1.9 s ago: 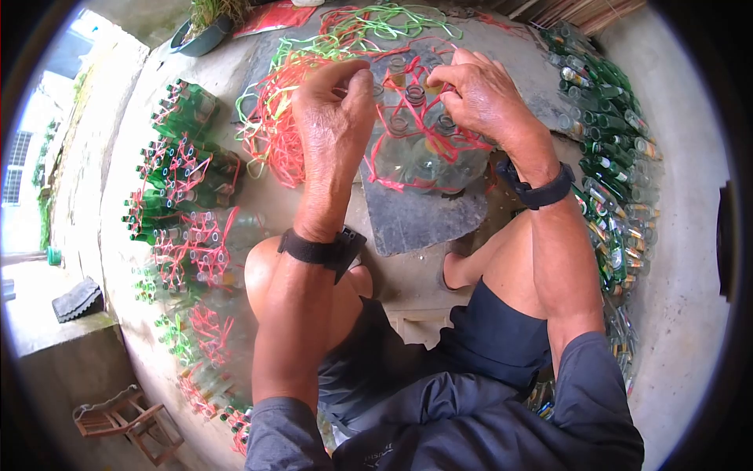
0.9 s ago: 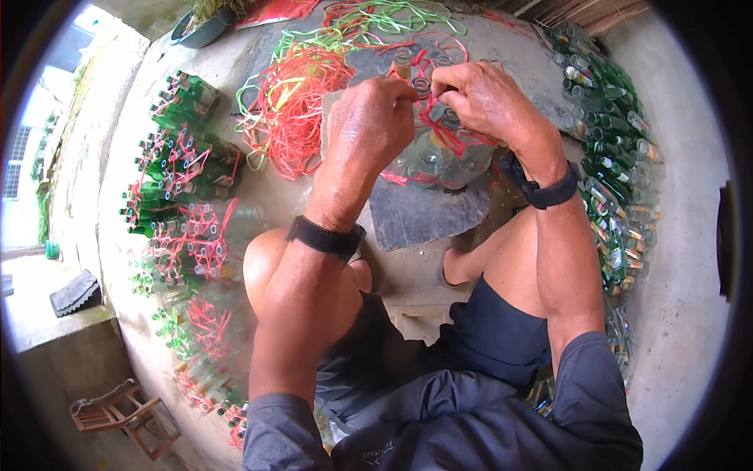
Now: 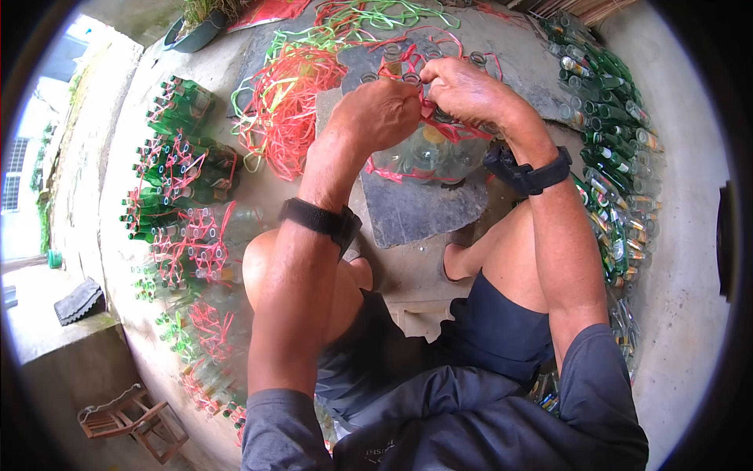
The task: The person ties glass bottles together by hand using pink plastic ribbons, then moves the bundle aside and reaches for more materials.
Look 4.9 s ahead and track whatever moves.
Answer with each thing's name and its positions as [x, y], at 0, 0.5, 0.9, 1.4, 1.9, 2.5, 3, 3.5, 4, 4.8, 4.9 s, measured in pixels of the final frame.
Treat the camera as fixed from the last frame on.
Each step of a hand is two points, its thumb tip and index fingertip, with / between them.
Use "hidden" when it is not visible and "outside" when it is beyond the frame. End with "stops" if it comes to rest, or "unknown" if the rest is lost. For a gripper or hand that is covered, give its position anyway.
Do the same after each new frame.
left hand: [411, 107]/[411, 108] [410, 102]/[408, 108] [403, 102]/[405, 105] [404, 105]/[407, 111] [402, 103]/[401, 96] [413, 80]/[401, 63] [350, 47]/[347, 29] [325, 53]/[328, 53] unknown
right hand: [436, 88]/[422, 86] [437, 92]/[423, 92] [438, 97]/[424, 96] [431, 96]/[422, 97] [439, 97]/[430, 99] [443, 90]/[424, 84] [445, 81]/[432, 73] [462, 57]/[456, 51] [568, 49]/[558, 41] [521, 261]/[520, 251] [522, 260]/[521, 249]

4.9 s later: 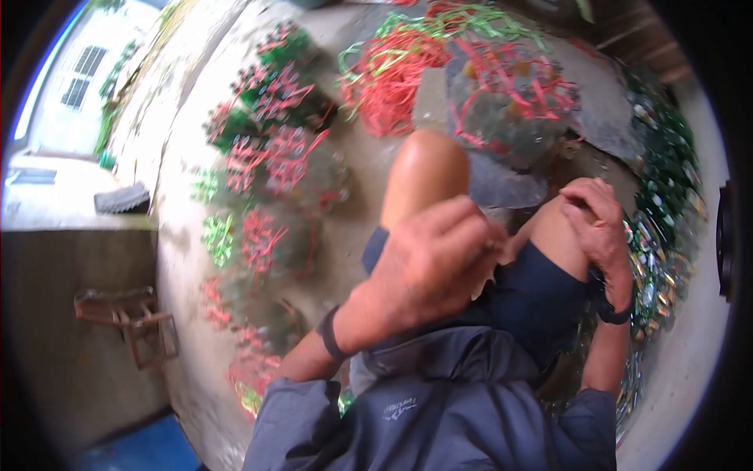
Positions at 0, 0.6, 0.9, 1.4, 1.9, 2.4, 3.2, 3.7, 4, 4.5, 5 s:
bundle of clear glass bottles tied with pink ribbon: [509, 104] [509, 104] [509, 104] [509, 104] [509, 104] [521, 108] [520, 109] [520, 110] [523, 111] [520, 112] [513, 110]
left hand: [487, 250]/[500, 237] [375, 302]/[374, 300] [382, 322]/[382, 320] [367, 241]/[369, 236] [509, 81]/[516, 60] [540, 89]/[545, 69] [538, 96]/[550, 80] [541, 96]/[548, 81] [543, 101]/[552, 82] [540, 96]/[535, 81] [539, 98]/[528, 84]
right hand: [570, 206]/[570, 194] [567, 197]/[565, 187] [567, 198]/[564, 186] [561, 214]/[561, 201] [560, 221]/[567, 207] [558, 226]/[566, 211] [558, 227]/[564, 210] [555, 228]/[563, 209] [556, 229]/[565, 208] [560, 223]/[566, 209] [565, 220]/[570, 205]

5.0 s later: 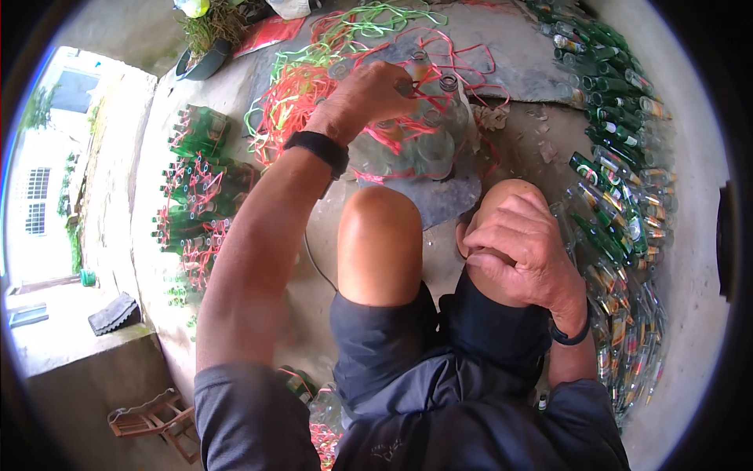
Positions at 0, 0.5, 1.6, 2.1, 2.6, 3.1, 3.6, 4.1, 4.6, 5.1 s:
bundle of clear glass bottles tied with pink ribbon: [407, 122] [350, 157] [297, 306] [314, 346] [308, 363] [307, 365] [306, 364] [307, 362] [306, 363] [303, 370]
left hand: [419, 106]/[405, 92] [347, 143]/[350, 123] [274, 315]/[268, 294] [292, 361]/[283, 347] [289, 379]/[280, 370] [288, 380]/[279, 374] [289, 380]/[279, 372] [294, 378]/[286, 371] [295, 375]/[283, 370] [291, 382]/[271, 379]
right hand: [479, 257]/[477, 243] [479, 257]/[480, 243] [500, 239]/[491, 230] [499, 235]/[489, 227] [497, 230]/[485, 223] [493, 232]/[481, 223] [488, 238]/[476, 229] [484, 242]/[476, 234] [489, 246]/[484, 236] [491, 247]/[486, 239]

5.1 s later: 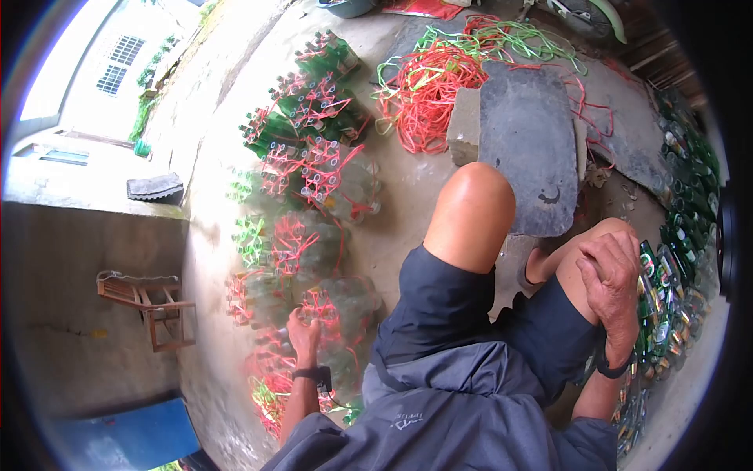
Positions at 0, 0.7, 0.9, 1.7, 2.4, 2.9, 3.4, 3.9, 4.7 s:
left hand: [318, 318]/[299, 307] [415, 241]/[417, 234] [423, 227]/[427, 221] [381, 316]/[383, 305] [383, 420]/[372, 417] [387, 429]/[375, 428] stops
right hand: [589, 260]/[590, 250] [587, 257]/[588, 246] [585, 255]/[586, 244] [585, 242]/[581, 231] [579, 232]/[576, 222] [576, 237]/[574, 227] stops

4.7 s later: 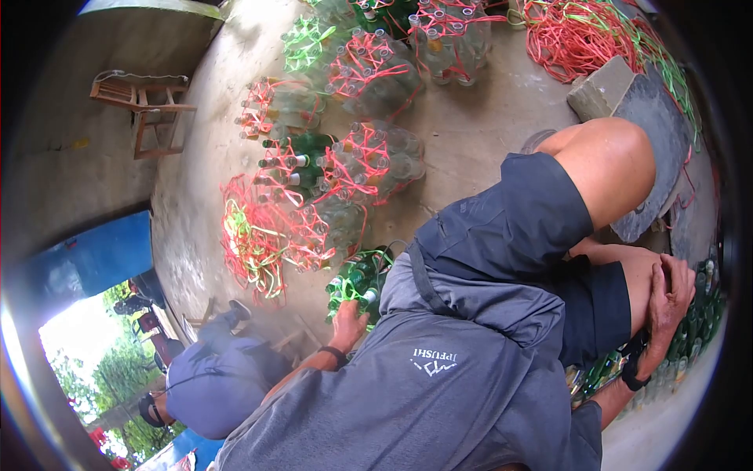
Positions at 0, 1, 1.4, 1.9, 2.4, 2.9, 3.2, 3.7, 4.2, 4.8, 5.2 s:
left hand: [367, 316]/[358, 307] [380, 336]/[375, 335] [381, 334]/[376, 333] [383, 329]/[379, 327] [386, 327]/[383, 324] [380, 313]/[377, 315] [373, 308]/[364, 315] [372, 302]/[360, 312] stops

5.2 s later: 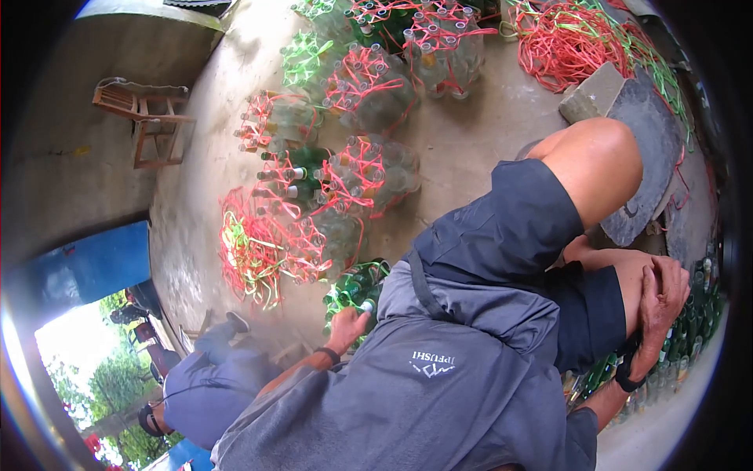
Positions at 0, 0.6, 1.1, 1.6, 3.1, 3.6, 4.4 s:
left hand: [368, 314]/[355, 322] [368, 314]/[354, 323] [368, 315]/[354, 323] [367, 315]/[354, 324] [325, 243]/[298, 224] [320, 260]/[297, 250] [323, 261]/[311, 254]

